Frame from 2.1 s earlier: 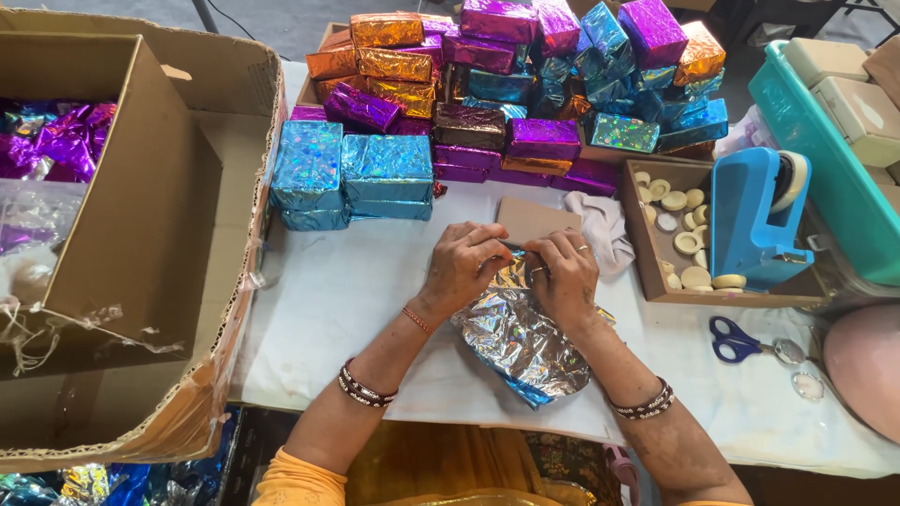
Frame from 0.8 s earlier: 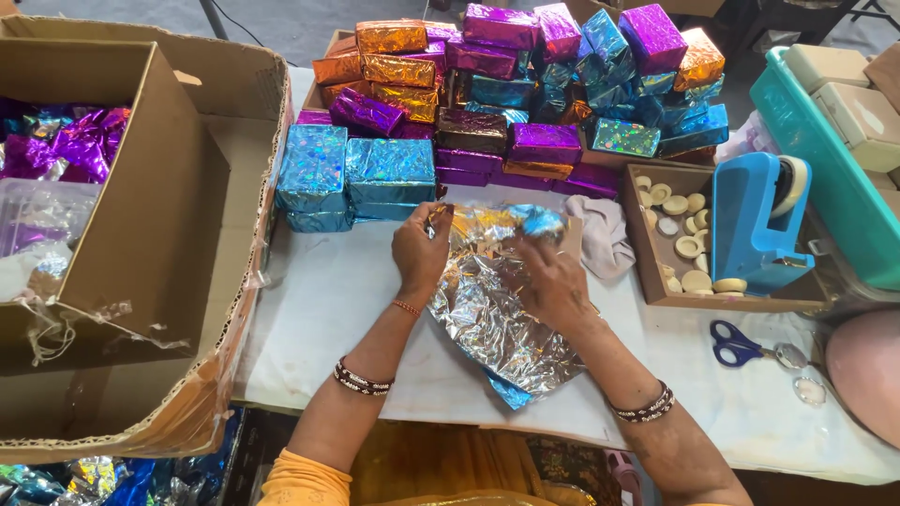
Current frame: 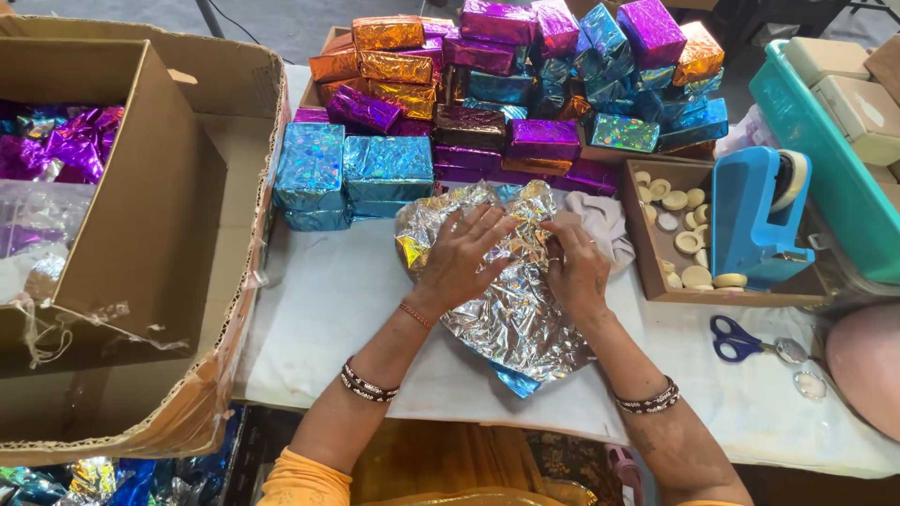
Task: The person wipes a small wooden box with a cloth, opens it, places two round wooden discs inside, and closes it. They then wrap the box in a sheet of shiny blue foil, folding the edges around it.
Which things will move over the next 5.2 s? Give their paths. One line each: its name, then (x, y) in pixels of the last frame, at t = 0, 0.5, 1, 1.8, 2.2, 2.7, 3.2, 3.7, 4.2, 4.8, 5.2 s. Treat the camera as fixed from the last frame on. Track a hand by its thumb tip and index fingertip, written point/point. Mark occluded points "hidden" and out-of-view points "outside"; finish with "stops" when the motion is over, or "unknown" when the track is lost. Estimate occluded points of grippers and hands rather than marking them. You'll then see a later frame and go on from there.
blue and silver foil sheet: (503, 284) (518, 282) (520, 294) (470, 208) (471, 214) (530, 257) (544, 305) (544, 294) (511, 264) (503, 259) (512, 268)
small wooden box: hidden hidden hidden (541, 240) (544, 240) (556, 228) (571, 214) stops
left hand: (501, 255)/(512, 219) (486, 277)/(469, 225) (479, 261)/(493, 232) (401, 199)/(388, 174) (398, 202)/(387, 178) (444, 223)/(447, 209) (474, 242)/(477, 238) (465, 267)/(445, 247) (419, 234)/(435, 223) (413, 234)/(424, 220) (482, 240)/(486, 211)
right hand: (552, 244)/(545, 224) (587, 232)/(585, 216) (536, 248)/(540, 229) (520, 273)/(544, 207) (530, 259)/(546, 231) (589, 226)/(606, 213) (604, 228)/(605, 205) (631, 216)/(613, 205) (640, 222)/(623, 206) (509, 309)/(499, 257) (519, 338)/(499, 257)

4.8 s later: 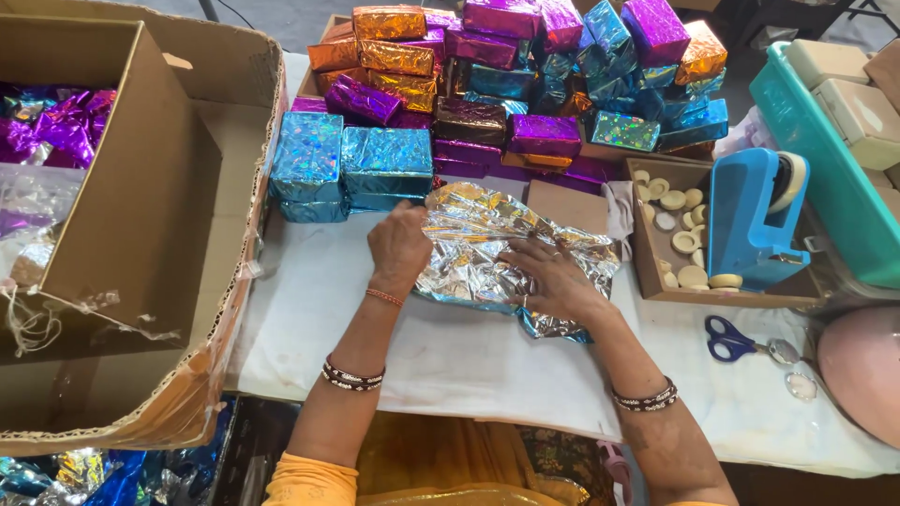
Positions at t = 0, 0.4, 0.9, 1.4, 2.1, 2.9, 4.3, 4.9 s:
blue and silver foil sheet: (506, 257) (516, 266) (507, 268) (505, 263) (509, 258) (508, 299) (507, 285) (510, 283)
left hand: (418, 229)/(429, 215) (487, 237)/(493, 208) (495, 339)/(487, 332) (503, 339)/(507, 318) (488, 271)/(483, 231) (402, 312)/(388, 270) (417, 299)/(407, 294) (412, 301)/(409, 295)
right hand: (511, 307)/(503, 255) (520, 336)/(503, 255) (516, 311)/(505, 257) (515, 334)/(502, 258) (522, 334)/(508, 258) (496, 308)/(493, 260) (500, 295)/(494, 253) (430, 263)/(405, 249)

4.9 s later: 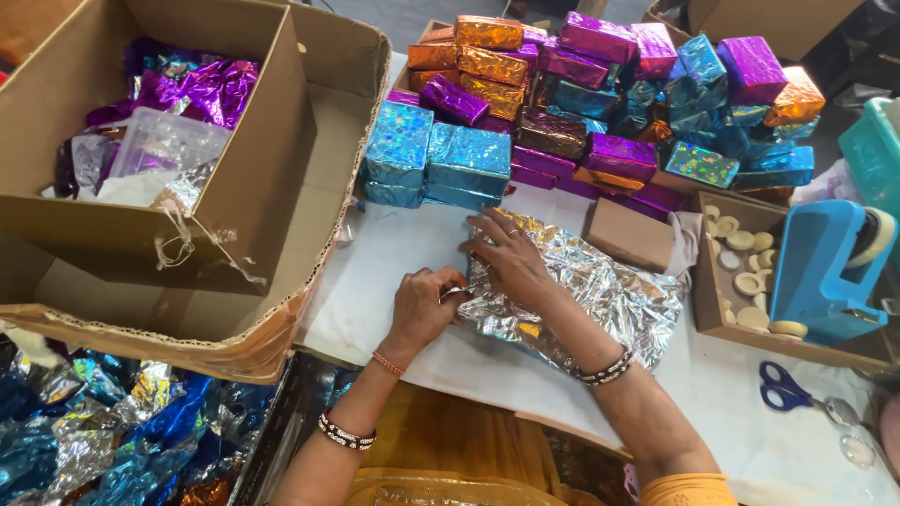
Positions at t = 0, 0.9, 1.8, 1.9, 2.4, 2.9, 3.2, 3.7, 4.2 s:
small wooden box: (630, 236) (630, 236) (630, 236) (630, 236) (630, 236) (630, 236) (629, 232) (625, 234) (647, 215)
left hand: (464, 295)/(463, 288) (451, 288)/(450, 271) (446, 286)/(445, 274) (453, 287)/(447, 271) (569, 280)/(575, 259) (566, 286)/(567, 238) (554, 280)/(547, 234) (560, 293)/(569, 256) (561, 296)/(569, 259)
right hand: (485, 261)/(464, 244) (508, 235)/(503, 215) (521, 298)/(527, 259) (520, 297)/(526, 256) (528, 312)/(529, 285) (617, 243)/(633, 219) (612, 257)/(643, 217) (611, 258)/(650, 218) (629, 244)/(673, 218)

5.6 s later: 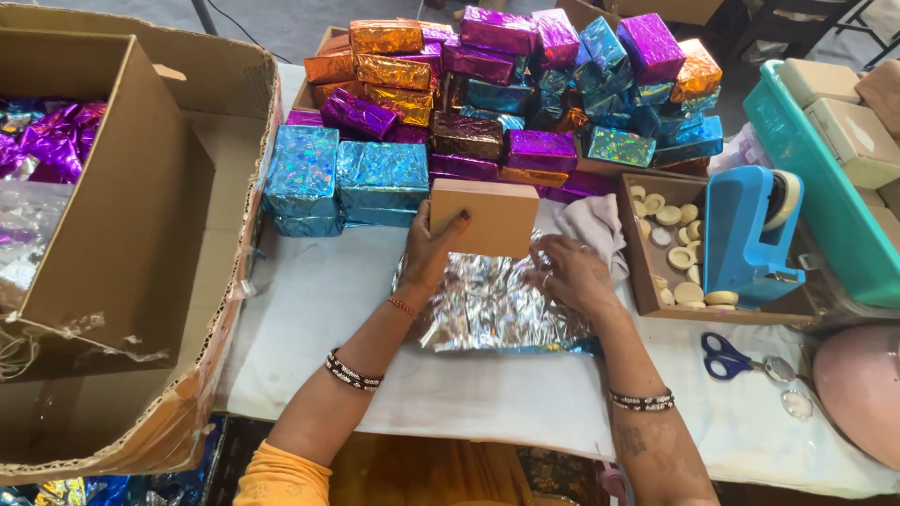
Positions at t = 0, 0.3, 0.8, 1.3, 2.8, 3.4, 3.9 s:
small wooden box: (484, 218) (500, 236) (526, 251) (521, 269) stops
left hand: (465, 212)/(454, 205) (474, 224)/(473, 221) (477, 224)/(477, 216) (495, 248)/(488, 228) (532, 340)/(535, 302) (530, 333)/(536, 299) (527, 322)/(534, 297)
right hand: (526, 281)/(534, 252) (565, 223)/(558, 215) (562, 234)/(553, 226) (548, 250)/(544, 248) (583, 227)/(582, 222) (576, 241)/(582, 233) (579, 229)/(582, 223)

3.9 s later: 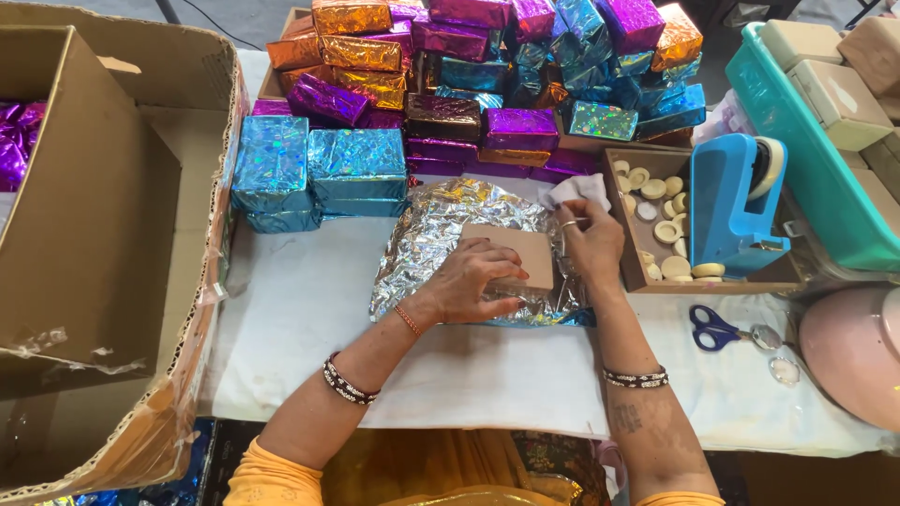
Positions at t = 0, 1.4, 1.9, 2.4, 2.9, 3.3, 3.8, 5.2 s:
left hand: (514, 307)/(520, 281) (515, 304)/(518, 280) (516, 305)/(519, 280) (514, 304)/(519, 280) (489, 255)/(487, 248) (495, 325)/(495, 302) (499, 267)/(491, 258) (505, 269)/(497, 250)
right hand: (563, 209)/(566, 204) (572, 214)/(571, 213) (583, 210)/(587, 204) (557, 215)/(559, 208) (504, 254)/(501, 234) (515, 259)/(501, 235) (509, 265)/(506, 238) (528, 277)/(502, 246)

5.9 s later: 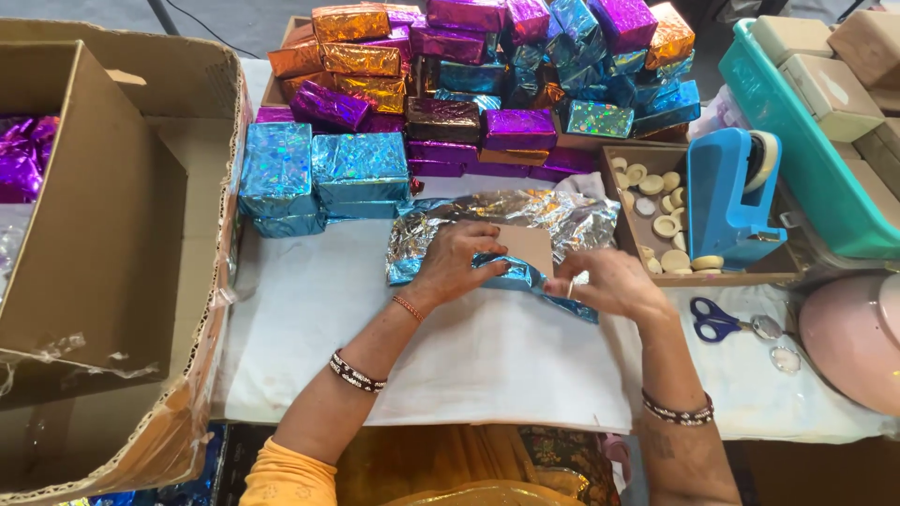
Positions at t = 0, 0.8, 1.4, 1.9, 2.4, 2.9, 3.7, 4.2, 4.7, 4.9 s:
left hand: (504, 267)/(501, 254) (505, 267)/(503, 253) (507, 264)/(498, 256) (501, 258)/(492, 245) (508, 205)/(499, 161) (510, 225)/(513, 229) (507, 263)/(510, 252) (507, 256)/(509, 255) stops
right hand: (549, 283)/(562, 274) (578, 279)/(575, 273) (573, 234)/(562, 219) (515, 255)/(523, 214) (514, 253)/(524, 212) (516, 256)/(540, 192) (535, 245)/(535, 230) (580, 239)/(566, 222) (539, 248)/(534, 226) (522, 261)/(517, 241)

